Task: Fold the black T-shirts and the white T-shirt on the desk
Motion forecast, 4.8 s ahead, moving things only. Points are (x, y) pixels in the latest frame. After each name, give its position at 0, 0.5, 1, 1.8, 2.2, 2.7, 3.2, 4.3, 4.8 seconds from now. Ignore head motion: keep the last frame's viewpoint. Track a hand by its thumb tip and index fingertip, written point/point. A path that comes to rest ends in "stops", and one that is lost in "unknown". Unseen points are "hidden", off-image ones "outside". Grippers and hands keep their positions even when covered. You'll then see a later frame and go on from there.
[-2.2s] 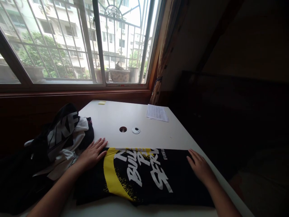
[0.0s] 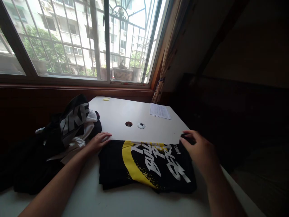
black T-shirt with yellow and white print: (148, 166) (132, 164) (143, 168) (153, 170) (153, 171) (151, 172) (151, 174) (149, 177) (137, 171)
left hand: (110, 140)/(112, 136) (110, 141)/(112, 137) (112, 150)/(112, 150) (131, 156)/(135, 155) (128, 149)/(131, 150) (124, 154)/(126, 155) (115, 159)/(120, 159) (123, 164)/(130, 154) (115, 148)/(121, 142)
right hand: (181, 138)/(183, 134) (146, 157)/(144, 151) (169, 153)/(166, 144) (167, 196)/(159, 193) (172, 187)/(166, 185) (170, 199)/(163, 199) (164, 209)/(160, 211) (175, 170)/(175, 157) (171, 178)/(168, 165)

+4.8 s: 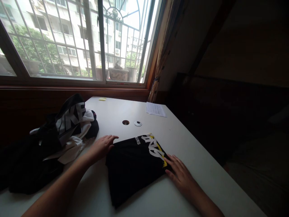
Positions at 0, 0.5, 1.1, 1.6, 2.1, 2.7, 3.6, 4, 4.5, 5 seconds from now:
black T-shirt with yellow and white print: (135, 166) (129, 162) (129, 159) (129, 160) (129, 160) (133, 160) (134, 162) (137, 164) (139, 165) (144, 164)
left hand: (113, 145)/(119, 139) (124, 151)/(127, 143) (122, 150)/(122, 139) (111, 141)/(112, 133) (109, 139)/(110, 133) (110, 143)/(110, 143) (112, 149)/(112, 147) (113, 163)/(114, 159) (114, 175)/(116, 169) (119, 195)/(127, 194)
right hand: (167, 171)/(164, 159) (156, 168)/(150, 164) (140, 145)/(140, 136) (157, 139)/(155, 135) (155, 154)/(152, 140) (159, 146)/(157, 135) (161, 149)/(162, 143) (161, 138)/(161, 134) (158, 139)/(158, 136) (153, 141)/(151, 137)

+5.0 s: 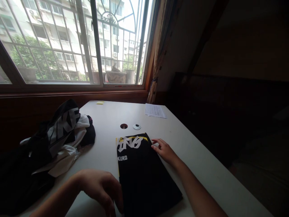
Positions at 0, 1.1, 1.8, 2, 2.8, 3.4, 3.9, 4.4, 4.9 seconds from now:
black T-shirt with yellow and white print: (144, 172) (145, 173) (145, 175) (144, 177) (144, 182) stops
left hand: (113, 215)/(123, 212) (120, 160)/(124, 150) (119, 157)/(123, 151) (119, 158)/(124, 157) (121, 160)/(126, 148) (111, 149)/(114, 142) (115, 147)/(116, 147) (114, 147)/(114, 147) (117, 146)/(118, 145)
right hand: (152, 146)/(151, 141) (142, 151)/(141, 141) (144, 152)/(144, 142) (146, 159)/(144, 145) (147, 151)/(143, 145) (149, 148)/(146, 142) (149, 148)/(146, 142) (148, 148)/(146, 145) (148, 148)/(146, 146)

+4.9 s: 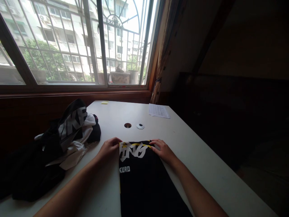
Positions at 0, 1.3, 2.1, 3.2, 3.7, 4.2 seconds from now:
black T-shirt with yellow and white print: (147, 180) (143, 181) (139, 177) (139, 178) (152, 171) (155, 167)
left hand: (122, 144)/(123, 143) (120, 142)/(119, 143) (137, 164)/(140, 149) (115, 143)/(114, 136) stops
right hand: (151, 147)/(149, 145) (145, 152)/(142, 142) (149, 149)/(147, 141) (148, 152)/(144, 143) (159, 146)/(155, 141) (148, 149)/(148, 139)

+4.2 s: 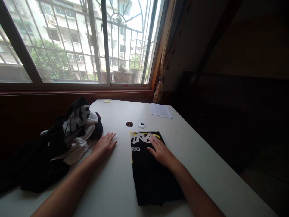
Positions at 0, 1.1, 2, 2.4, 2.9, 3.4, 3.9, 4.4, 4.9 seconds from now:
black T-shirt with yellow and white print: (156, 166) (156, 181) (168, 177) (203, 165) (212, 165) (215, 167) stops
right hand: (149, 147)/(149, 138) (129, 194)/(129, 167) (145, 194)/(139, 171) (181, 172)/(174, 157) (188, 176)/(184, 159) (202, 182)/(194, 165) (199, 190)/(194, 170) (192, 162)/(190, 149) (177, 150)/(179, 143)

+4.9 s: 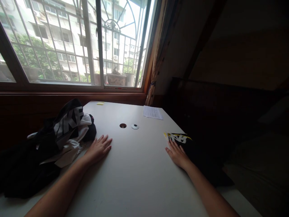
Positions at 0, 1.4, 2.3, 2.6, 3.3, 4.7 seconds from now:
black garment with Nike logo: (62, 125) (62, 125) (61, 126) (66, 125) (122, 143) (127, 147)
left hand: (110, 146)/(112, 139) (110, 147)/(112, 140) (73, 128)/(69, 120) (79, 127)/(76, 117) (121, 166)/(131, 154) (114, 145)/(117, 143)
right hand: (167, 148)/(168, 142) (155, 151)/(154, 143) (156, 150)/(154, 144) (155, 150)/(154, 144) (156, 150)/(154, 144) (158, 147)/(157, 149)

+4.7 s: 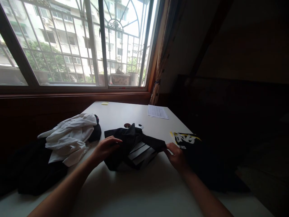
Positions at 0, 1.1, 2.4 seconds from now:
black garment with Nike logo: (132, 148) (132, 162) (148, 166)
left hand: (119, 146)/(121, 143) (120, 156)/(125, 147) (127, 166)/(133, 157)
right hand: (164, 148)/(163, 150) (167, 149)/(165, 150) (196, 139)/(196, 136)

